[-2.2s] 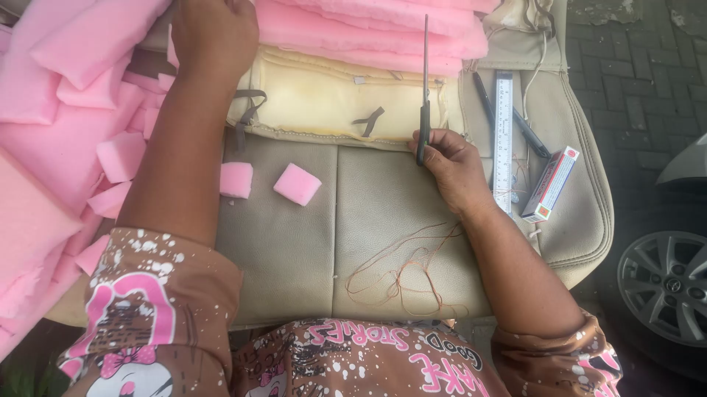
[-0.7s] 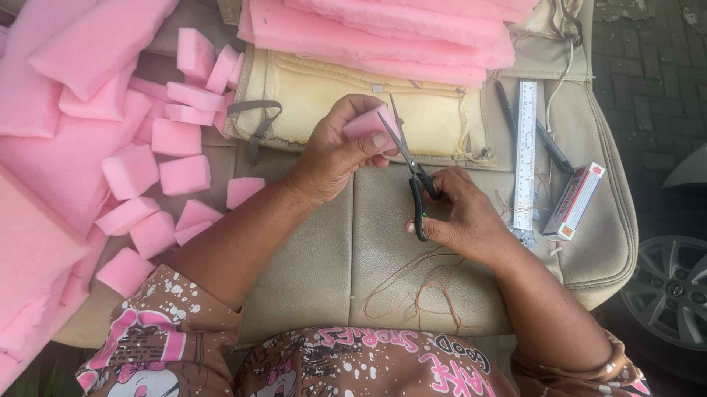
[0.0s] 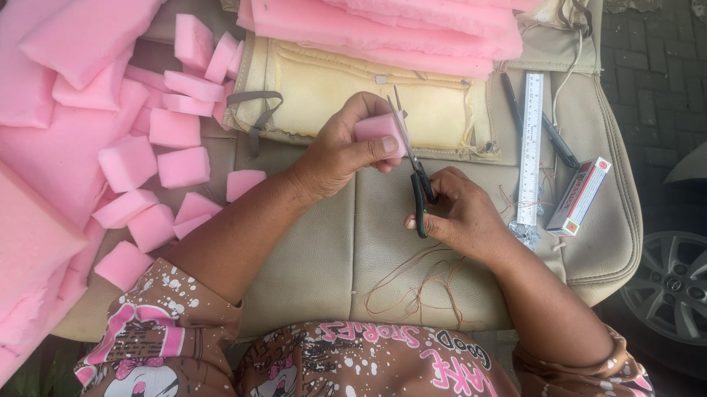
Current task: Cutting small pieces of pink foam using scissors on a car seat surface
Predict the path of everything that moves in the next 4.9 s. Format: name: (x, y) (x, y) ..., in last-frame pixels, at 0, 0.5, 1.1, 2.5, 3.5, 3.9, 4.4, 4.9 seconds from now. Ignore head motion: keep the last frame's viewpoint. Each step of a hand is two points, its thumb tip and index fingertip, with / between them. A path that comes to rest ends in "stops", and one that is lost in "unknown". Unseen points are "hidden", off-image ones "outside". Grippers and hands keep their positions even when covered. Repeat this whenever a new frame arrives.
black-handled scissors: (415, 164) (424, 162) (418, 162) (416, 166) (425, 162) (458, 144) (448, 146) (419, 161)
small pink foam block: (379, 135) (386, 144) (377, 121) (378, 134) (383, 139) (398, 201) stops
small pink foam block: (193, 86) (193, 86) (193, 86) (193, 86) (193, 86) (193, 86) (205, 44) (356, 111)
left hand: (396, 144)/(391, 117) (399, 153)/(402, 123) (394, 133)/(390, 101) (395, 145)/(394, 119) (394, 152)/(397, 121) (368, 150)/(382, 126) (211, 67)/(210, 47) (364, 125)/(368, 106)
right hand: (405, 217)/(430, 205) (411, 203)/(431, 206) (409, 216)/(442, 193) (403, 216)/(433, 201) (407, 208)/(432, 200) (433, 192)/(447, 184) (427, 197)/(444, 191) (409, 213)/(435, 190)

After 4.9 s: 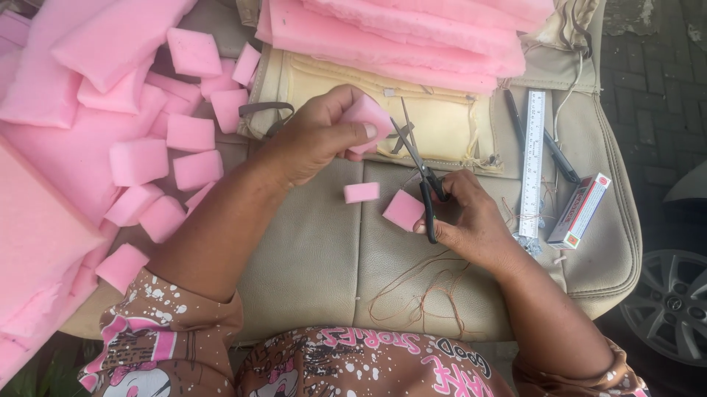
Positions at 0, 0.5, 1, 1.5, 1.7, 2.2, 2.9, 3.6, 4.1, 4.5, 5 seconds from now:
black-handled scissors: (423, 172) (417, 182) (414, 185) (412, 187) (422, 184) (413, 185) (409, 187) (421, 180) (416, 186) (443, 176) (423, 176)
small pink foam block: (366, 121) (374, 140) (371, 141) (378, 150) (376, 148) (372, 145) (379, 156) (377, 133) (372, 136) (384, 136) (380, 118)
left hand: (372, 135)/(377, 118) (384, 159)/(386, 147) (379, 164)/(380, 153) (379, 168)/(382, 157) (381, 160)/(386, 146) (378, 158)/(382, 146) (373, 170)/(386, 160) (391, 153)/(391, 138) (388, 156)/(388, 142) (399, 155)/(403, 125) (388, 126)/(386, 102)
right hand: (413, 222)/(438, 200) (412, 235)/(435, 210) (408, 236)/(434, 217) (407, 226)/(431, 226) (414, 237)/(434, 221) (408, 234)/(435, 218) (403, 229)/(431, 222) (413, 236)/(442, 210) (408, 230)/(440, 218) (427, 221)/(444, 215) (417, 228)/(437, 209)

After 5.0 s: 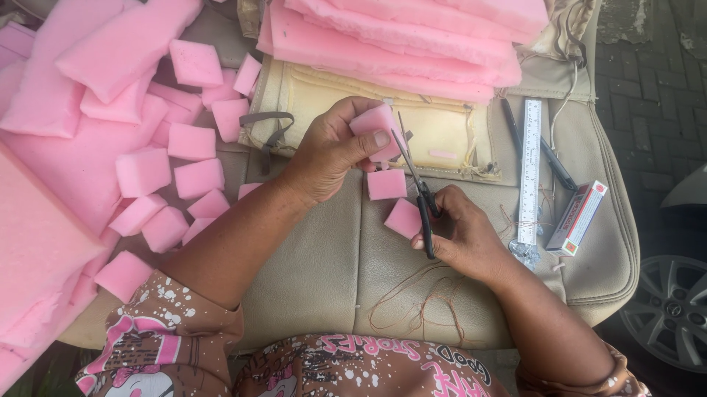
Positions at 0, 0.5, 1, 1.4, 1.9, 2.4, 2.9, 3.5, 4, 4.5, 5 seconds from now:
black-handled scissors: (420, 185) (416, 187) (415, 189) (415, 187) (417, 190) (441, 185) (418, 187) (419, 184) (457, 167) (461, 166) (602, 130)
small pink foam block: (403, 218) (403, 218) (403, 218) (403, 218) (403, 218) (403, 218) (403, 218) (403, 218) (403, 218) (403, 218) (489, 199)
small pink foam block: (377, 129) (375, 135) (381, 141) (383, 152) (387, 161) (384, 151) (377, 138) (387, 157) (384, 186) hidden hidden
left hand: (385, 137)/(382, 113) (389, 143)/(389, 118) (395, 157)/(391, 133) (399, 168)/(395, 141) (400, 177)/(398, 150) (392, 169)/(391, 136) (388, 144)/(387, 121) (401, 162)/(399, 140) (385, 203)/(391, 187) (375, 228)/(423, 202) (476, 199)/(484, 186)
right hand: (414, 237)/(434, 217) (408, 231)/(431, 225) (406, 236)/(434, 225) (404, 234)/(429, 227) (404, 240)/(428, 227) (424, 231)/(437, 221) (407, 236)/(426, 219) (405, 233)/(425, 221) (436, 212)/(448, 209) (440, 208)/(455, 206) (555, 158)/(546, 169)

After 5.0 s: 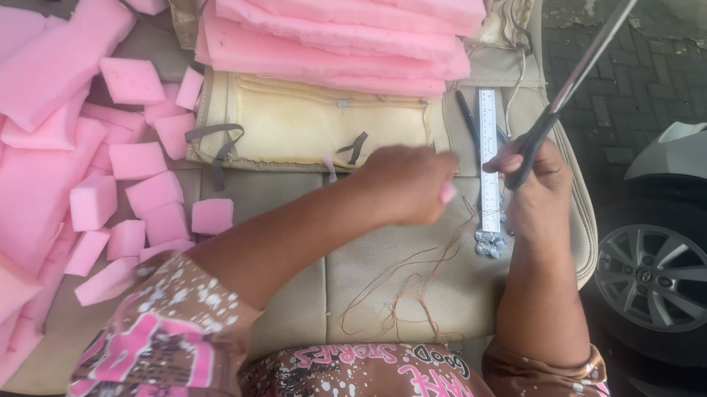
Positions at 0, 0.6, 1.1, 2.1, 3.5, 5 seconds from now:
black-handled scissors: (549, 115) (511, 123) (503, 127) (478, 133) (468, 131) (432, 142)
small pink foam block: (446, 193) (453, 139) stops
left hand: (438, 193)/(445, 179) (323, 163)/(325, 159) (348, 152)/(362, 146) (367, 152)/(371, 150) (331, 143)/(337, 140) (190, 94)/(188, 66)
right hand: (508, 146)/(502, 157) (474, 160)/(476, 163) (468, 164)/(470, 166) (446, 176)/(455, 176) (440, 173)/(448, 175) (419, 189)/(424, 188)

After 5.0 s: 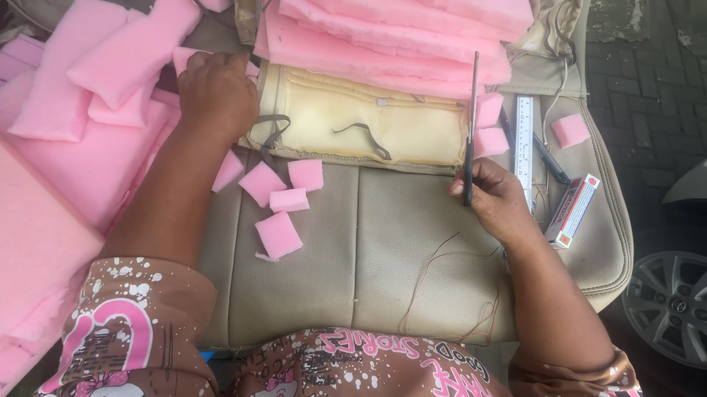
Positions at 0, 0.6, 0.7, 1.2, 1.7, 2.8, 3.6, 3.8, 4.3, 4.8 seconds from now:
black-handled scissors: (470, 141) (454, 163) (443, 171) (420, 179) (419, 179) (421, 177) (431, 173) (423, 180) stops
small pink foam block: hidden (368, 144) (380, 130) (382, 139) (380, 143) (379, 139) (377, 137) (376, 133) (376, 140) (379, 145)
left hand: (245, 81)/(245, 55) (377, 155)/(369, 133) (397, 146)/(390, 123) (394, 154)/(391, 131) (391, 149)/(389, 130) (384, 141)/(383, 127) (386, 145)/(381, 126) (388, 150)/(385, 127) (385, 159)/(386, 137) (374, 148)/(381, 134)
right hand: (452, 186)/(458, 186) (437, 210)/(438, 189) (430, 222)/(438, 200) (416, 231)/(437, 205) (412, 222)/(435, 216) (407, 225)/(433, 209) (422, 215)/(439, 213) (416, 228)/(433, 213) stops

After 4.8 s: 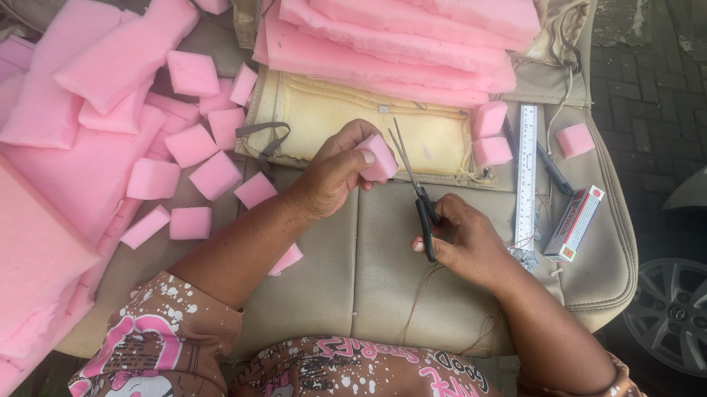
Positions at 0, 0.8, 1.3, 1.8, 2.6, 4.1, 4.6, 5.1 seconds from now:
black-handled scissors: (420, 193) (424, 191) (416, 196) (409, 197) (431, 191) (413, 188) (413, 190) (442, 214)
small pink foam block: (377, 158) (369, 145) (372, 149) (371, 158) (373, 158) (381, 155) (384, 165) (467, 177)
left hand: (372, 161)/(379, 146) (379, 162)/(379, 143) (383, 169)/(381, 152) (382, 178)/(383, 164) (375, 166)/(381, 145) (384, 154)/(389, 139) (386, 164)/(393, 149) (466, 179)/(465, 157)
right hand: (412, 239)/(435, 228) (416, 239)/(435, 225) (411, 246)/(434, 224) (405, 244)/(431, 232) (426, 237)/(442, 229) (407, 231)/(431, 230) (408, 231)/(430, 234) (425, 263)/(448, 245)

